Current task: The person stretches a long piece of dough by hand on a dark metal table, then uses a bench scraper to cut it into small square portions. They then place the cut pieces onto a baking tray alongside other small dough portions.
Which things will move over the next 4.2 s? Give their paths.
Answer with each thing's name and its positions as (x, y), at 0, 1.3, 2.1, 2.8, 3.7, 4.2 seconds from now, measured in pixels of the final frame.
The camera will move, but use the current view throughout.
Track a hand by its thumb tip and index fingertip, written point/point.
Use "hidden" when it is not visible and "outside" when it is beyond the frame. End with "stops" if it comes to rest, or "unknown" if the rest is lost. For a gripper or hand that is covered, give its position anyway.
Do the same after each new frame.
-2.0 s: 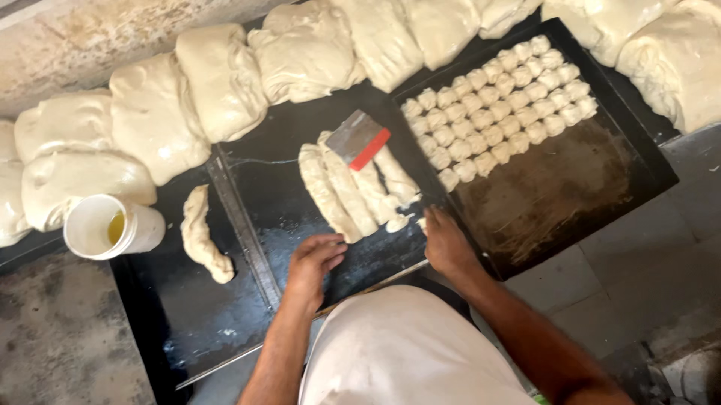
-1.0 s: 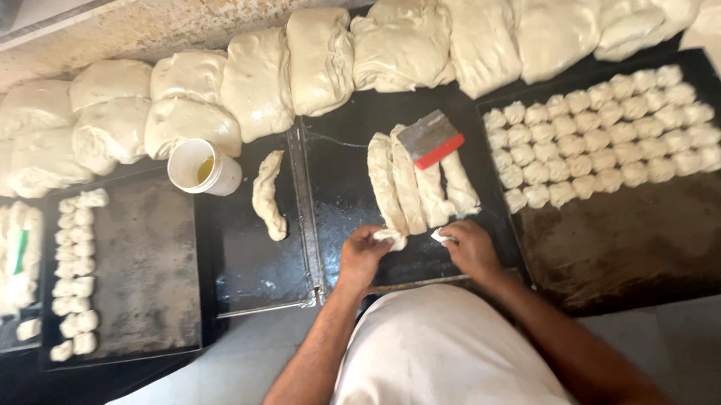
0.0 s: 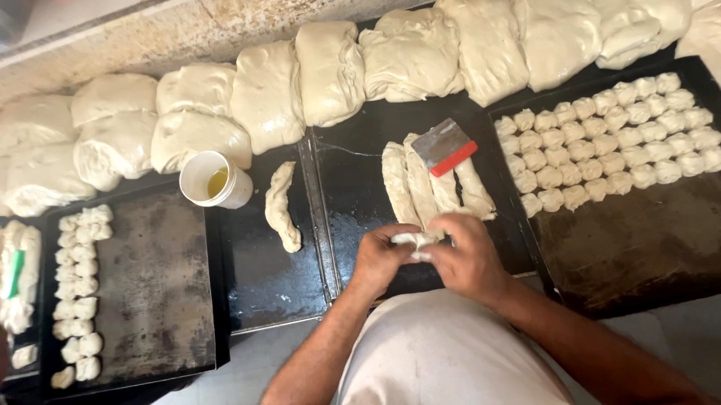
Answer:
long dough strip: (398, 186) (398, 186) (398, 186) (398, 186) (398, 186) (400, 203)
small dough piece: (417, 242) (416, 234) (442, 231) (545, 225) stops
left hand: (414, 245)/(420, 231) (417, 251)/(416, 211) (431, 231)/(437, 221) (365, 253)/(368, 241) (359, 256)/(362, 249) (360, 265)/(360, 259)
right hand: (432, 256)/(427, 248) (487, 216)/(475, 215) (447, 246)/(450, 237) (551, 221)/(564, 217) (425, 233)/(429, 209) (387, 172)/(393, 156)

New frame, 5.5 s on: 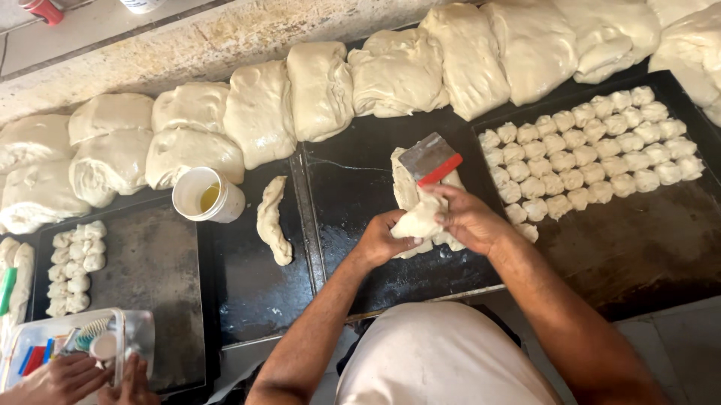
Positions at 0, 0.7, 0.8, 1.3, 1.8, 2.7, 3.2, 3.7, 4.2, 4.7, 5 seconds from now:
long dough strip: (419, 218) (493, 215) (497, 211) (491, 211) (442, 258) (395, 281) (357, 288) (340, 291) (308, 311) (302, 309) (284, 308)
left hand: (420, 243)/(418, 227) (411, 255)/(410, 251) (410, 254)/(408, 246) (402, 232)/(404, 233) (275, 281)/(281, 281) (322, 309)/(323, 311) (288, 313)/(288, 310) (274, 324)/(275, 309) (251, 327)/(251, 311) (192, 335)/(188, 328) (181, 347)/(181, 344)
right hand: (436, 216)/(423, 188) (542, 197)/(545, 184) (554, 195)/(558, 182) (550, 203)/(557, 189) (607, 262)/(618, 252) (480, 285)/(467, 262) (413, 306)/(400, 283) (349, 324)/(336, 295) (294, 337)/(280, 314) (260, 350)/(238, 330) (237, 310)/(229, 297)

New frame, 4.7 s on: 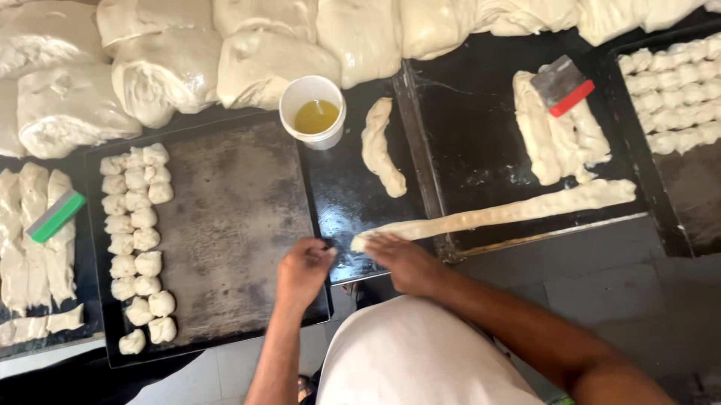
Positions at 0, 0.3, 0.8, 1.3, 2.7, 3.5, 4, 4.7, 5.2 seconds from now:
red-handled bench scraper: (562, 85) (562, 85) (562, 72) (394, 232) hidden (671, 166) (600, 70) stops
long dough strip: (493, 215) (512, 206) (512, 206) (512, 206) hidden hidden hidden hidden hidden
small dough piece: hidden hidden hidden hidden (415, 225) (397, 234) (396, 233) (585, 201) (581, 165)
left hand: (333, 252)/(322, 246) (322, 266)/(316, 264) (330, 261)/(325, 261) (319, 253)/(312, 252) (425, 234)/(420, 235) (403, 230)/(381, 228) (403, 238)/(388, 233) (584, 204)/(576, 190) (590, 165)/(579, 155)
right hand: (398, 268)/(370, 248) (389, 222)/(374, 209) (577, 64)/(610, 46) (394, 222)/(383, 198) (607, 173)/(600, 156) (707, 123)/(711, 109) (679, 120)/(680, 114) (647, 144)/(641, 142) (687, 169)/(676, 166)

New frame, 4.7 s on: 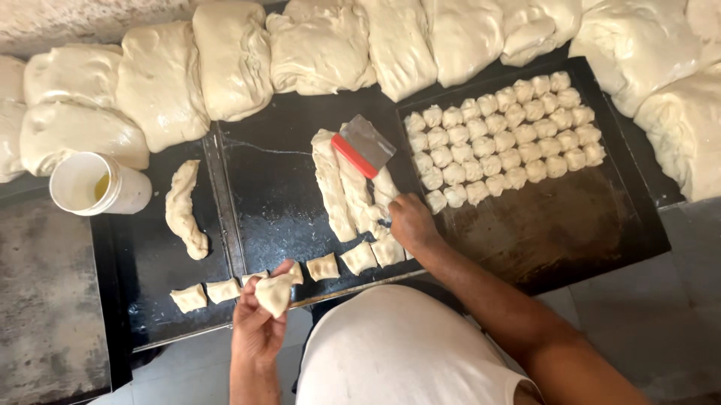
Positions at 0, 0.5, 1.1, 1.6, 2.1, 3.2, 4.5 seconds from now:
small dough piece: (274, 292) (296, 251) (295, 249) (298, 248) (295, 233) (265, 220) hidden
small dough piece: (189, 298) (189, 298) (189, 298) (189, 298) (189, 298) (189, 298) (151, 278)
left hand: (273, 296)/(264, 283) (304, 250)/(297, 241) (299, 255)/(293, 235) (306, 241)/(304, 227) (307, 233)/(300, 217) (271, 243)/(243, 206) (205, 269)/(174, 267)
right hand: (400, 216)/(394, 215) (411, 246)/(407, 242) (310, 250)/(304, 231) (318, 257)/(304, 250) (321, 218)/(308, 209) (280, 209)/(286, 199) (340, 180)/(337, 168)

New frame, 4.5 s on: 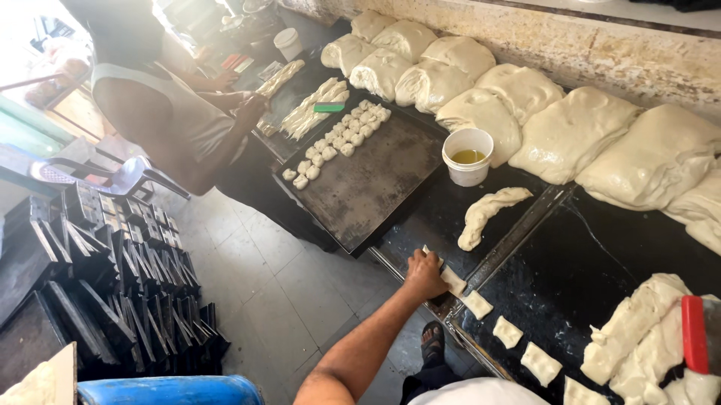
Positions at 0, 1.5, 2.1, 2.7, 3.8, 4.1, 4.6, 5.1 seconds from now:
small dough piece: (429, 254) (561, 329) (540, 316) (535, 313) (589, 343) (599, 364) (621, 376) (651, 404)
left hand: (448, 285)/(435, 260) (543, 321)/(543, 307) (529, 315)/(527, 303) (533, 323)/(538, 310) (578, 350)/(597, 352) (601, 374)/(628, 350) (597, 371)/(612, 368) (529, 314)/(539, 314)
right hand: (629, 379)/(638, 367) outside outside (601, 353)/(597, 347) (598, 362)/(605, 355) (605, 381)/(594, 363) (616, 399)/(628, 386) outside

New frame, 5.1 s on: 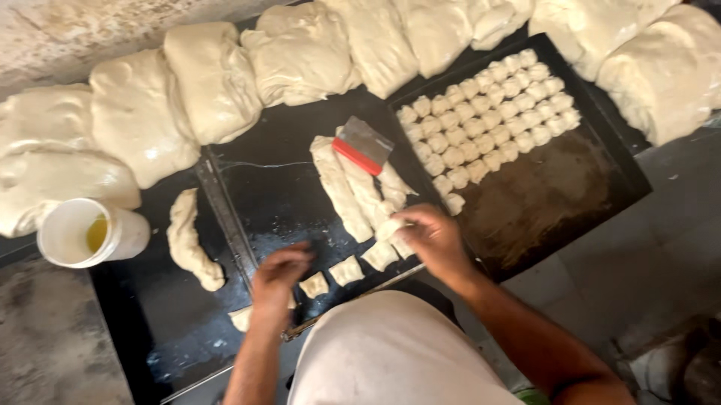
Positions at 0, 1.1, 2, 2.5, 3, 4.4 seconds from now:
small dough piece: (390, 228) (482, 193) stops
small dough piece: (241, 318) (344, 249) (368, 248) (369, 235) (445, 207) (498, 187)
small dough piece: (292, 298) (292, 298) (292, 298) (292, 298) hidden (320, 263)
left hand: (303, 266)/(305, 258) (344, 263)/(336, 244) (381, 250)/(372, 233) (358, 239)/(361, 224) (322, 256)/(323, 247) (314, 273)/(316, 251)
right hand: (398, 233)/(395, 216) (400, 224)/(395, 219) (382, 237)/(371, 237) (380, 256)/(373, 243) (446, 210)/(452, 191) (391, 215)/(380, 201)

